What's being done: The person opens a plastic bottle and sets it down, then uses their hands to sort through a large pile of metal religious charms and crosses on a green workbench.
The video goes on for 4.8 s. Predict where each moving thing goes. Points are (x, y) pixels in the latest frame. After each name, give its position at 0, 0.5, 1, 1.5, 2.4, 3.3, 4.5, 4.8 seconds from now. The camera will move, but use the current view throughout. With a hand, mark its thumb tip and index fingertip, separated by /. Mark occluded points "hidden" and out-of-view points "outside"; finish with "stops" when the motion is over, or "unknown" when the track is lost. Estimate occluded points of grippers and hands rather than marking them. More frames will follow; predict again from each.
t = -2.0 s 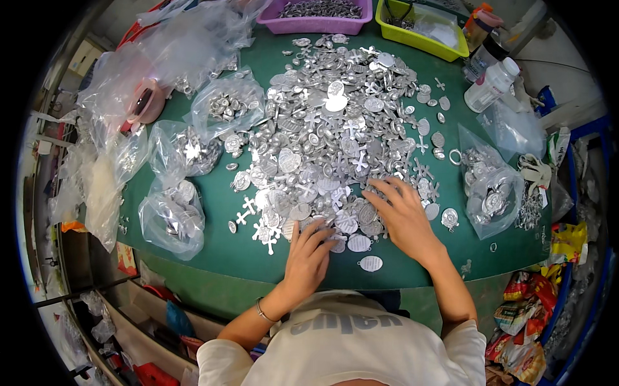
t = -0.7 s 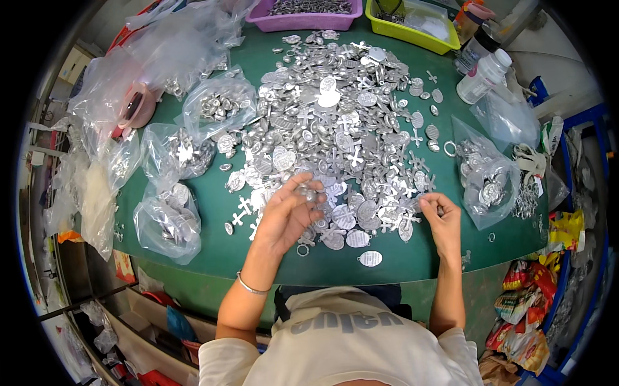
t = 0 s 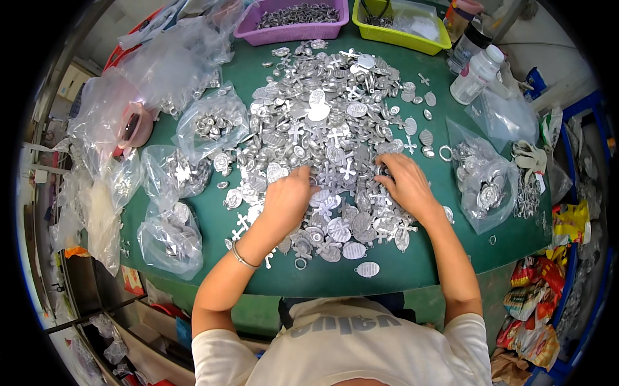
handful of small silver oval charms: (310, 198) (315, 192) hidden hidden hidden hidden (332, 162) (333, 215)
left hand: (316, 189)/(306, 172) (319, 169)/(333, 179) (359, 174)/(350, 162) (361, 176)/(350, 166) (370, 188)/(362, 186) (338, 157)/(351, 143) (339, 145)/(342, 154) (336, 189)/(351, 199)
right hand: (379, 176)/(382, 161) (418, 149)/(410, 152) (395, 155)/(395, 152) (386, 170)/(390, 166) (354, 152)/(362, 150) (373, 174)/(365, 165) (381, 166)/(379, 163) (382, 160)/(383, 161)

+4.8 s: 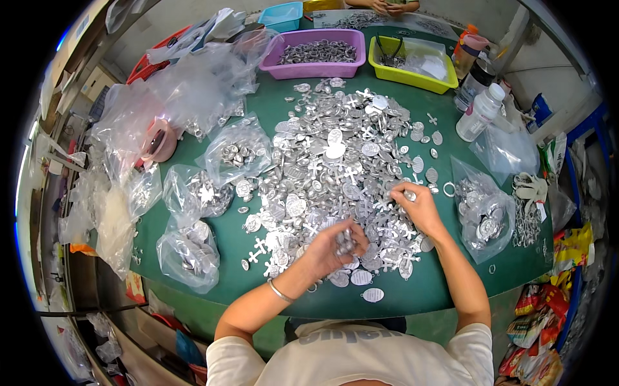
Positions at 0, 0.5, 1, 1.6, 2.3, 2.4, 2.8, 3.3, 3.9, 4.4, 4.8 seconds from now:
handful of small silver oval charms: (344, 243) (375, 262) (368, 243) (249, 159) hidden hidden hidden hidden hidden hidden hidden
left hand: (348, 220)/(361, 230) (365, 235)/(381, 241) (360, 229)/(375, 230) (236, 155)/(243, 150) (329, 204)/(328, 185) (333, 204)/(331, 181) (333, 205)/(336, 178) (329, 195)/(329, 179) (321, 186)/(323, 176) (303, 194)/(306, 190) (314, 192)/(319, 183)
right hand: (391, 195)/(392, 197) (372, 248)/(370, 241) (360, 254)/(359, 233) (360, 267)/(355, 259) (362, 207)/(364, 187) (355, 202)/(358, 179) (354, 221)/(359, 192) (368, 212)/(373, 190) (381, 200)/(386, 181) (344, 197)/(337, 187) (339, 196)/(339, 184)

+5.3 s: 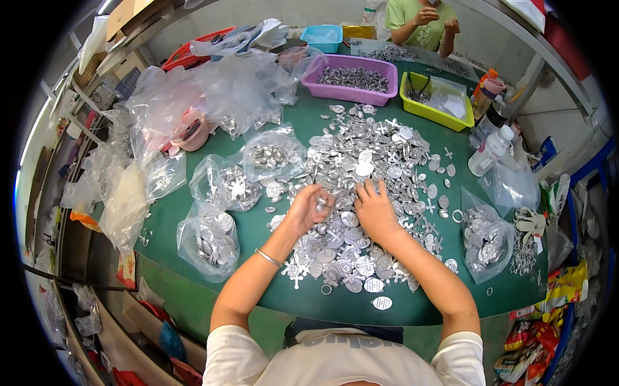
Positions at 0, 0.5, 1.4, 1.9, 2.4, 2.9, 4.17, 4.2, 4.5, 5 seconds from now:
handful of small silver oval charms: (322, 203) hidden hidden (316, 188) hidden hidden hidden hidden hidden (378, 264)
left hand: (322, 184)/(321, 200) (339, 209)/(335, 201) (342, 189)/(335, 187) (316, 171)/(322, 177) (336, 181)/(331, 175) (329, 177)/(329, 177) (337, 185)/(334, 177) (337, 185)/(333, 177) (339, 167)/(337, 172) (371, 242)/(386, 246)
right hand: (361, 208)/(362, 202) (369, 204)/(368, 197) (398, 170)/(389, 170) (353, 180)/(356, 177) (394, 164)/(390, 177) (385, 174)/(390, 169) (402, 157)/(400, 162) (411, 154)/(408, 158) (446, 160)/(441, 160) (387, 238)/(384, 234)

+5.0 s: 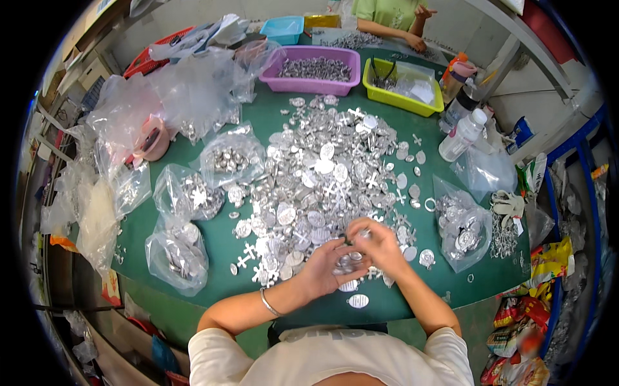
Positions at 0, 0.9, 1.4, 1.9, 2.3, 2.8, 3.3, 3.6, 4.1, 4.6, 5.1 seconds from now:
handful of small silver oval charms: (349, 262) (334, 308) (338, 314) (334, 295) (338, 309) (342, 318) (333, 307) (329, 318) (317, 310) (308, 311) (286, 260)
left hand: (340, 241)/(356, 243) (331, 291)/(343, 293) (340, 295)/(350, 302) (329, 278)/(342, 278) (342, 295)/(351, 298) (351, 307)/(358, 305) (335, 290)/(349, 288) (332, 306)/(345, 304) (312, 296)/(323, 290) (302, 296)/(311, 287) (276, 242)/(284, 235)
right hand: (355, 236)/(352, 232) (351, 215)/(354, 205) (352, 204)/(357, 204) (347, 242)/(347, 233) (362, 236)/(359, 230) (370, 235)/(371, 227) (346, 291)/(344, 284) (328, 274)/(326, 261) (327, 295)/(323, 288) (326, 277)/(322, 269) (333, 287)/(328, 281)

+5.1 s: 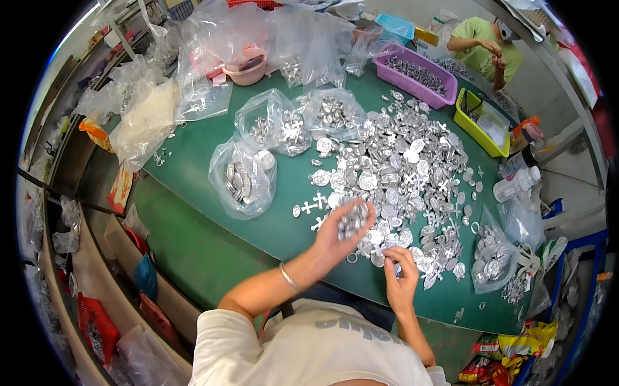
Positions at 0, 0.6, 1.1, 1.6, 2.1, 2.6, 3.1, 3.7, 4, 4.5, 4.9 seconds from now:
left hand: (351, 201)/(359, 198) (331, 120)/(332, 108) (304, 216)/(304, 204) (328, 227)/(327, 208) (330, 210)/(330, 195) (376, 221)/(388, 206) (417, 247)/(425, 237) (399, 239)/(410, 228) (395, 230)/(403, 222) (329, 116)/(323, 109) (343, 169)/(347, 158)
right hand: (386, 261)/(385, 254) (392, 262)/(390, 258) (368, 263)/(370, 252) (379, 259)/(378, 243) (426, 246)/(433, 236) (441, 262)/(456, 252) (391, 270)/(407, 253) (427, 261)/(436, 252) (415, 254)/(431, 236) (421, 256)/(427, 247) (440, 252)/(441, 248)

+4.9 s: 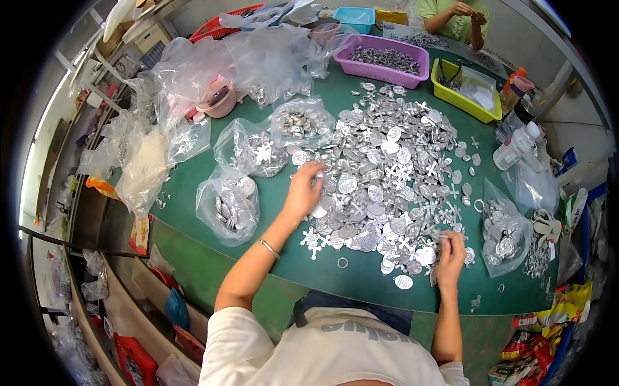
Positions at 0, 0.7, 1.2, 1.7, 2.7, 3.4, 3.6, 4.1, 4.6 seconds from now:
left hand: (323, 178)/(324, 166) (338, 188)/(344, 172) (411, 233)/(423, 218) (416, 229)/(426, 223) (400, 259)/(398, 245) (388, 237)/(388, 230) (398, 251)/(398, 237) (398, 245)/(397, 236) (388, 219)/(395, 224)
right hand: (442, 240)/(442, 236) (423, 231)/(434, 230) (449, 233)/(444, 231) (436, 239)/(441, 242) (435, 242)/(440, 240) (428, 249)/(436, 244) (440, 241)/(442, 243) (430, 238)/(429, 239) (427, 236)/(428, 234)

